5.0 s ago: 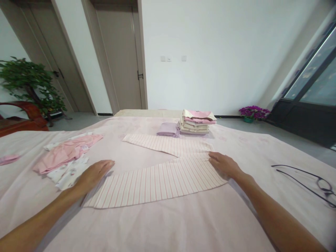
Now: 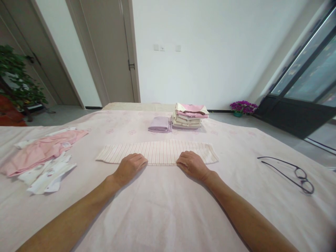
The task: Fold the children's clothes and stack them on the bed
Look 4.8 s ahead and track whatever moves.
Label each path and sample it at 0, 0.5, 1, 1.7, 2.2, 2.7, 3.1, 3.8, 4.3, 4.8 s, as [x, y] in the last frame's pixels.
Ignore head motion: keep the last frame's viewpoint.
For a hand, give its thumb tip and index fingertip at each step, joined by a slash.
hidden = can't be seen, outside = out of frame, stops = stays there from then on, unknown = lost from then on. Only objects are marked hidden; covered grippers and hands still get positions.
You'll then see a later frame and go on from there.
left hand: [146, 163]/[146, 164] [145, 163]/[145, 165] [144, 165]/[146, 167] [144, 164]/[148, 162] [104, 148]/[102, 149] [107, 145]/[107, 144] [112, 144]/[110, 146] [109, 146]/[102, 143] [137, 157]/[139, 147] [130, 157]/[130, 147]
right hand: [178, 163]/[180, 166] [182, 163]/[181, 166] [182, 166]/[181, 168] [204, 150]/[202, 147] [202, 151]/[199, 148] [202, 151]/[199, 148] [202, 151]/[199, 148] [202, 151]/[199, 148] [188, 153]/[187, 145] [198, 151]/[199, 144]

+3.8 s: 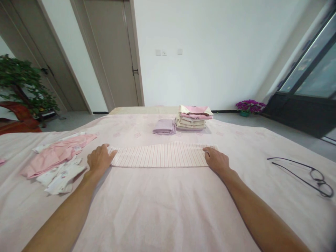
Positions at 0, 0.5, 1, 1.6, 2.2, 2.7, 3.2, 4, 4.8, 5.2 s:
cream pants with pink stripes: [163, 155] [164, 156] [165, 156] [166, 155] [166, 156] [165, 155] [166, 155] [166, 156] [177, 155] [176, 155]
left hand: [116, 149]/[110, 147] [143, 159]/[145, 150] [136, 160]/[136, 149] [134, 159]/[134, 150] [130, 157]/[129, 148] [137, 163]/[140, 153] [123, 154]/[127, 151] [114, 154]/[109, 158] [159, 160]/[159, 156] [154, 160]/[156, 160]
right hand: [208, 153]/[204, 150] [194, 155]/[192, 147] [203, 153]/[204, 145] [204, 152]/[205, 145] [204, 152]/[205, 145] [204, 152]/[205, 146] [204, 152]/[204, 146] [205, 152]/[204, 146] [197, 156]/[193, 154] [173, 154]/[171, 156]

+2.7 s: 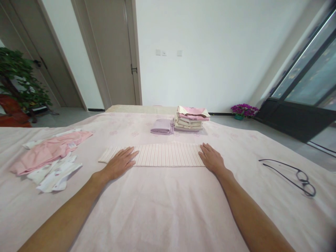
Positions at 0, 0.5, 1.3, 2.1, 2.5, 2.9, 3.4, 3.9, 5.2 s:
cream pants with pink stripes: [163, 155] [163, 155] [163, 155] [175, 155] [173, 154] [177, 155] [179, 149] [186, 154] [187, 156]
left hand: [134, 161]/[138, 152] [120, 152]/[124, 149] [111, 152]/[106, 156] [157, 159]/[157, 155] [152, 159]/[154, 159] [155, 159]/[157, 152] [155, 161]/[160, 150] [162, 162]/[170, 158] [162, 150]/[160, 154]
right hand: [201, 152]/[201, 146] [201, 152]/[201, 146] [201, 152]/[200, 147] [194, 156]/[189, 154] [170, 154]/[168, 155] [158, 149]/[159, 146] [196, 138]/[192, 130] [211, 150]/[208, 142] [210, 151]/[214, 151]

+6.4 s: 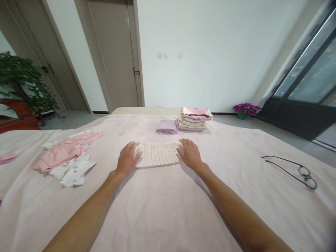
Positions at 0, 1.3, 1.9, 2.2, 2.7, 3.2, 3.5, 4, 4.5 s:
cream pants with pink stripes: [159, 155] [165, 154] [163, 154] [163, 154] [161, 155] [159, 155] [158, 155] [160, 153] [172, 150]
left hand: [140, 153]/[139, 145] [151, 155]/[154, 150] [155, 160]/[156, 150] [154, 161]/[155, 151] [150, 159]/[148, 149] [136, 152]/[132, 147] [136, 155]/[132, 157] [140, 146]/[138, 146] [164, 143]/[163, 140]
right hand: [179, 149]/[180, 141] [187, 147]/[184, 144] [185, 150]/[182, 147] [185, 150]/[183, 148] [175, 155]/[174, 146] [166, 161]/[166, 150] [159, 168]/[156, 155] [157, 173]/[154, 159] [165, 162]/[162, 161]

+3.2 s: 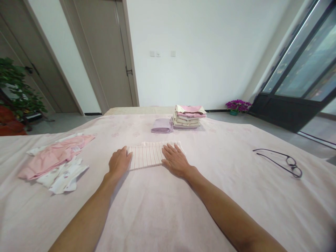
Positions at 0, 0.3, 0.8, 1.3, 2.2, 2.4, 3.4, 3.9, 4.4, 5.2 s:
cream pants with pink stripes: [154, 155] [154, 155] [155, 152] [167, 149] [164, 148] [166, 148] [173, 150] [171, 149] [162, 125] [162, 121]
left hand: [131, 152]/[127, 148] [131, 155]/[127, 158] [135, 147]/[133, 147] [159, 142]/[158, 139] [157, 162]/[161, 147] [157, 163]/[162, 149] [171, 154]/[169, 145] [169, 157]/[168, 146] [142, 148]/[140, 141] [143, 148]/[143, 141]
right hand: [162, 160]/[162, 149] [155, 167]/[152, 154] [153, 172]/[150, 159] [160, 161]/[157, 160] [172, 150]/[168, 148] [176, 150]/[171, 147] [180, 153]/[181, 145] [175, 150]/[179, 149] [168, 122]/[168, 121] [166, 121]/[167, 120]

